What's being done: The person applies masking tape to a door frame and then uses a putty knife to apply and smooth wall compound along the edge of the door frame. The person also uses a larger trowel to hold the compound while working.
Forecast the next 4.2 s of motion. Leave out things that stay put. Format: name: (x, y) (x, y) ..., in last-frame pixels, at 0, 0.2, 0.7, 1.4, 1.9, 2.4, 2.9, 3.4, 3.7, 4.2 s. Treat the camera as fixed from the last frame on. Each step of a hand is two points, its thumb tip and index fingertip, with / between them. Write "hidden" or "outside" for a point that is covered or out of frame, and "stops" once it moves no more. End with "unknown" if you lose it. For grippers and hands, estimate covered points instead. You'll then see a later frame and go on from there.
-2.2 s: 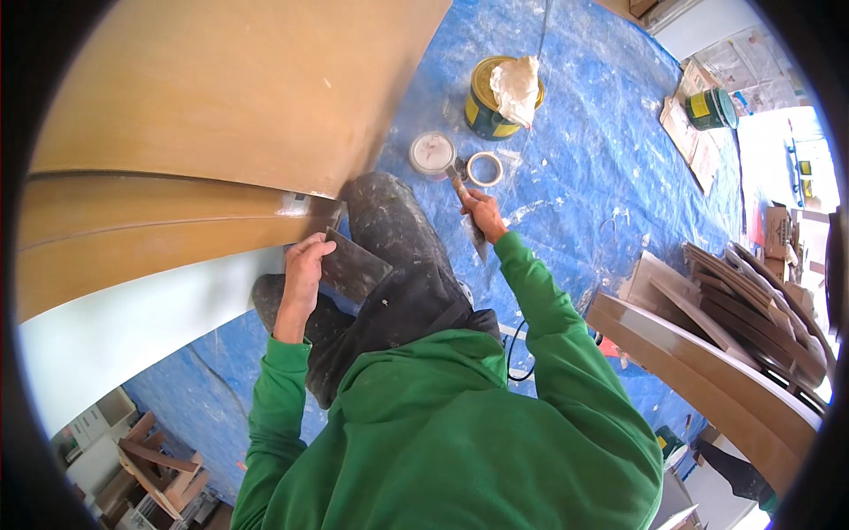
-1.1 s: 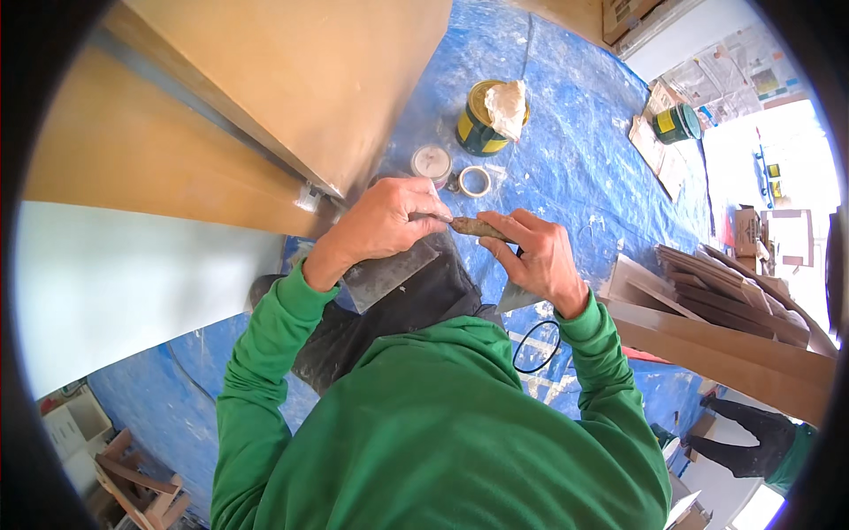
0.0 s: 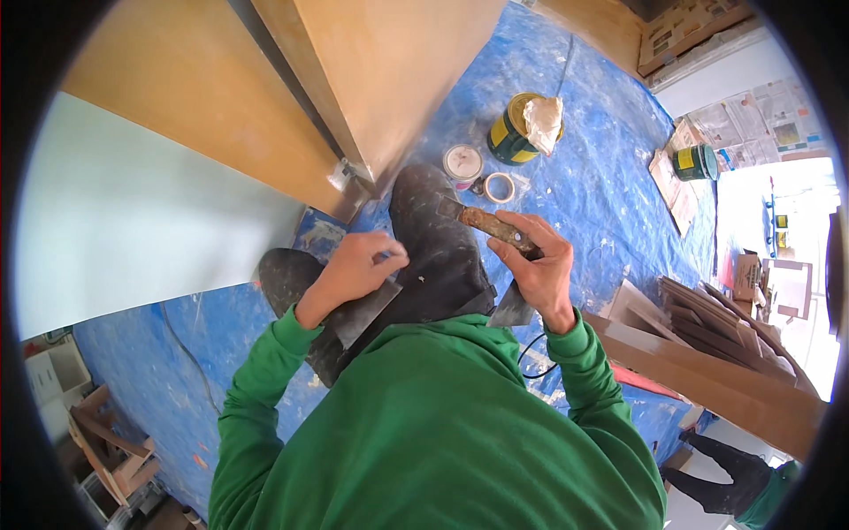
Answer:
wide dark metal scraper plate: (363, 310) (387, 277) (420, 276) (404, 272) (386, 281) (410, 272) (391, 267) (400, 263) (390, 274) (417, 224)
smaller grey metal scraper plate: (512, 306) (503, 306) (485, 307) (506, 302) (521, 303) (522, 304) (520, 304) (513, 301) (515, 301) (544, 304)
narrow wooden-handled putty knife: (490, 225) (482, 226) (469, 237) (492, 228) (500, 240) (500, 238) (498, 242) (493, 239) (496, 235) (543, 233)
left hand: (400, 259)/(399, 255) (438, 226)/(438, 234) (442, 222)/(442, 224) (458, 213)/(451, 223) (438, 233)/(425, 245) (467, 223)/(466, 221) (471, 209)/(464, 228) (457, 216)/(453, 237) (466, 220)/(463, 229) (460, 189)/(454, 178)
right hand: (495, 243)/(502, 214) (490, 246)/(496, 216) (475, 254)/(483, 229) (499, 248)/(506, 223) (513, 257)/(517, 234) (517, 252)/(518, 236) (519, 258)/(513, 243) (515, 253)/(510, 241) (510, 250)/(513, 238) (562, 236)/(548, 239)

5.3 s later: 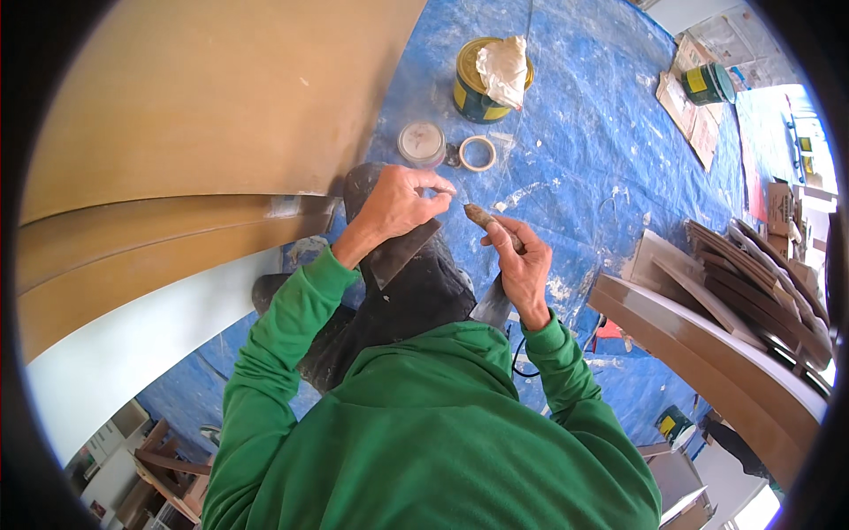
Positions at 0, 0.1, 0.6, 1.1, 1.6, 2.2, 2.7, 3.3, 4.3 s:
wide dark metal scraper plate: (401, 252) (401, 253) (401, 242) (393, 178) (393, 186) (346, 246) (332, 338) (332, 305) (333, 309)
smaller grey metal scraper plate: (494, 303) (491, 304) (525, 305) (531, 319) (532, 309) (487, 207) (446, 171) (497, 176) (488, 201)
narrow wooden-handled putty knife: (483, 219) (482, 220) (514, 229) (525, 249) (525, 237) (459, 151) (455, 144) (451, 136) (459, 153)
round metal can lid: (421, 140) (421, 140) (421, 140) (427, 145) (425, 142) (367, 161) (324, 257) (332, 216) (332, 219)
left hand: (446, 196)/(450, 187) (444, 199)/(447, 192) (435, 212)/(422, 194) (414, 167)/(423, 121) (417, 165)/(419, 117) (385, 187)/(351, 122) (352, 282)/(303, 227) (357, 243)/(311, 183) (360, 247)/(312, 187)
right hand: (492, 226)/(492, 219) (488, 230)/(493, 220) (530, 232)/(524, 229) (543, 253)/(529, 256) (541, 241)/(529, 243) (464, 147)/(467, 154) (423, 136)/(439, 129) (463, 128)/(458, 132) (463, 158)/(463, 146)

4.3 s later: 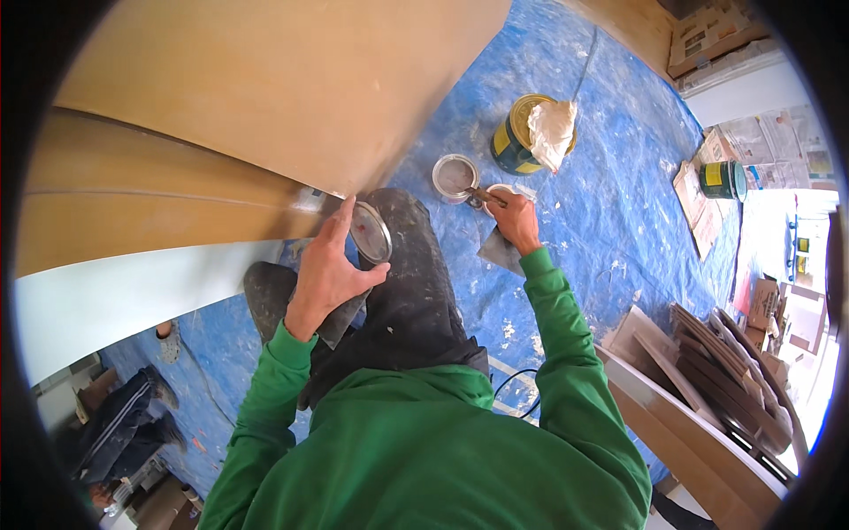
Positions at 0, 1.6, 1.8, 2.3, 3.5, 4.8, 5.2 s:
wide dark metal scraper plate: (340, 319) (434, 206) (429, 202) (321, 327) (300, 343) (311, 371) (222, 372)
smaller grey metal scraper plate: (501, 249) (545, 320) (542, 313) (514, 305) (300, 319) (309, 335) (279, 327)
narrow wooden-handled putty knife: (487, 197) (544, 250) (538, 236) (490, 247) (253, 294) (245, 305) (200, 286)
round metal can lid: (370, 232) (459, 180) (459, 178) (436, 200) stops
left hand: (381, 264)/(351, 192) (454, 199)/(449, 174) (462, 179)/(446, 163) (326, 296)/(326, 299) (280, 318)/(279, 333) (300, 361)/(306, 363) (213, 381)/(210, 365)
right hand: (490, 203)/(492, 192) (560, 258)/(541, 248) (555, 244)/(533, 233) (508, 221)/(482, 215) (255, 276)/(232, 293) (246, 280)/(236, 309) (202, 262)/(195, 289)

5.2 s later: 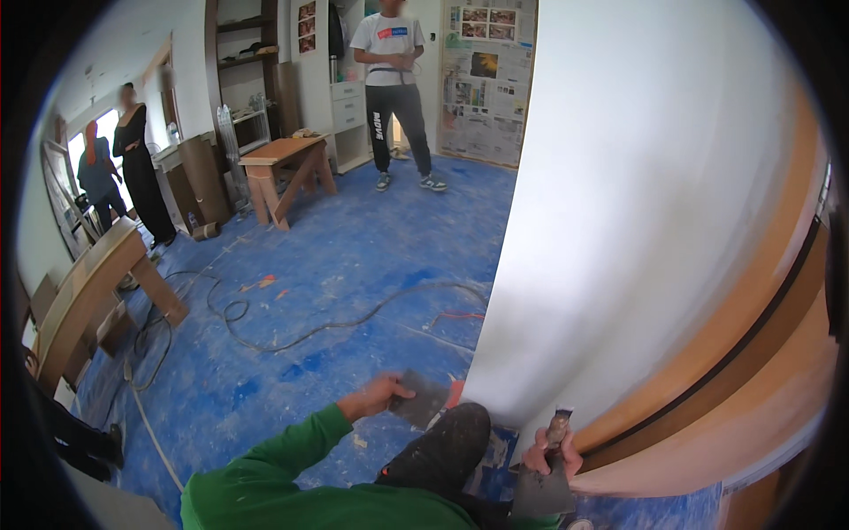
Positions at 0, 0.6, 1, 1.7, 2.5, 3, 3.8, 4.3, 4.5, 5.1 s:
wide dark metal scraper plate: (419, 399) (432, 446) (418, 466) (440, 410) (473, 355) (491, 336) (495, 380) (523, 378) (519, 377) (488, 372)
smaller grey metal scraper plate: (541, 489) (549, 488) (549, 491) (547, 481) (563, 480) (577, 454) (583, 462) (567, 466) (576, 472) (593, 456)
narrow wooden-handled putty knife: (557, 431) (566, 428) (566, 428) (561, 421) (588, 413) (596, 376) (597, 382) (577, 384) (579, 388) (560, 395)
left hand: (413, 390)/(422, 384) (440, 427)/(431, 443) (447, 455)/(421, 444) (425, 403)/(434, 399) (459, 337)/(472, 331) (475, 319)/(485, 315) (482, 367)/(500, 350) (519, 349)/(536, 353) (514, 348)/(531, 350) (484, 335)/(506, 345)
right hand: (576, 434)/(555, 427) (585, 433)/(561, 427) (585, 436)/(560, 425) (578, 423)/(559, 412) (607, 419)/(582, 403) (617, 388)/(594, 361) (617, 398)/(605, 371) (592, 406)/(589, 378) (590, 410)/(593, 386) (579, 412)/(582, 390)

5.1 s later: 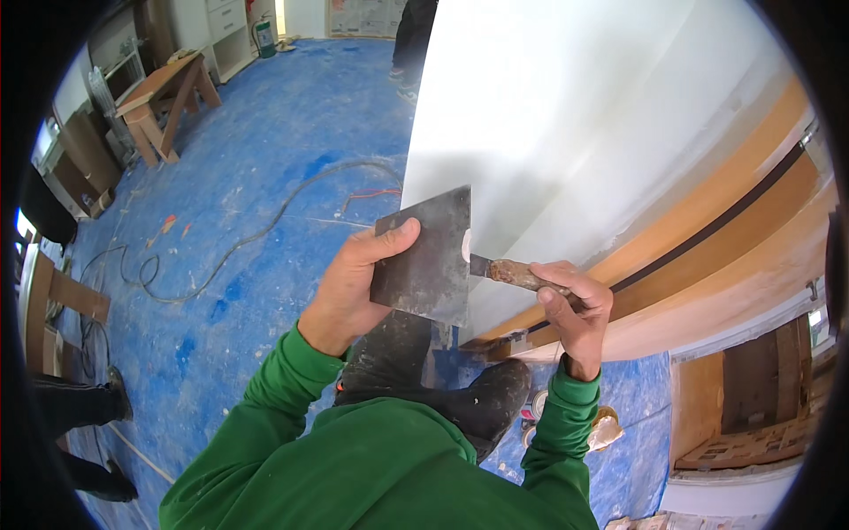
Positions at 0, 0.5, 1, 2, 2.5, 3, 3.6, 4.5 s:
wide dark metal scraper plate: (426, 258) (486, 255) (488, 259) (488, 281) (471, 308) (544, 366) (543, 356) (418, 354)
smaller grey metal scraper plate: (565, 342) (509, 356) (509, 368) (525, 393) (540, 449) (518, 449) (520, 457) (573, 447)
narrow wooden-handled putty knife: (513, 273) (523, 224) (531, 236) (528, 300) (548, 369) (552, 371) (558, 373) (603, 429)
left hand: (412, 213)/(440, 221) (462, 223)/(493, 229) (464, 226)/(494, 236) (476, 246)/(496, 252) (466, 278)/(485, 278) (543, 340)/(551, 342) (542, 332)/(554, 337) (420, 333)/(422, 338)
right hand: (539, 292)/(539, 266) (538, 278)/(515, 240) (523, 303)/(511, 260) (541, 309)/(514, 301) (570, 385)/(548, 370) (531, 405)/(558, 365) (542, 406)/(552, 382) (605, 434)/(608, 434)

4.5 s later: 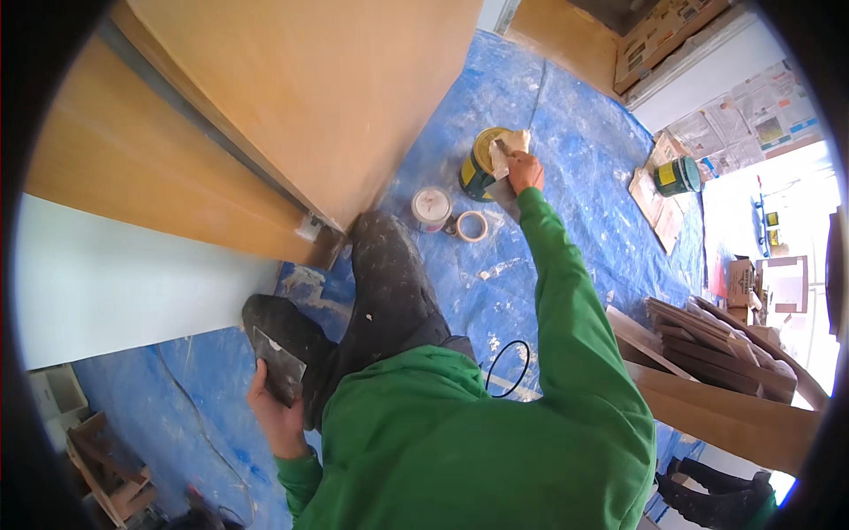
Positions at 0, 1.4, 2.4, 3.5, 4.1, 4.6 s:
wide dark metal scraper plate: (280, 366) (289, 360) (300, 350) (368, 219) (322, 217) (270, 200)
smaller grey metal scraper plate: (504, 193) (453, 227) (446, 222) (395, 208) (370, 201) (309, 190)
narrow wooden-handled putty knife: (505, 150) (446, 180) (446, 180) (446, 180) hidden hidden
left hand: (256, 360)/(267, 354) (263, 354)/(274, 344) (277, 343)/(285, 332) (351, 227)/(359, 217) (309, 238)/(314, 236) (252, 226)/(269, 221)
right hand: (512, 153)/(516, 147) (457, 217)/(460, 216) (449, 210)/(449, 209) (433, 233)/(414, 216) (413, 227)/(396, 214) (363, 226)/(329, 215)

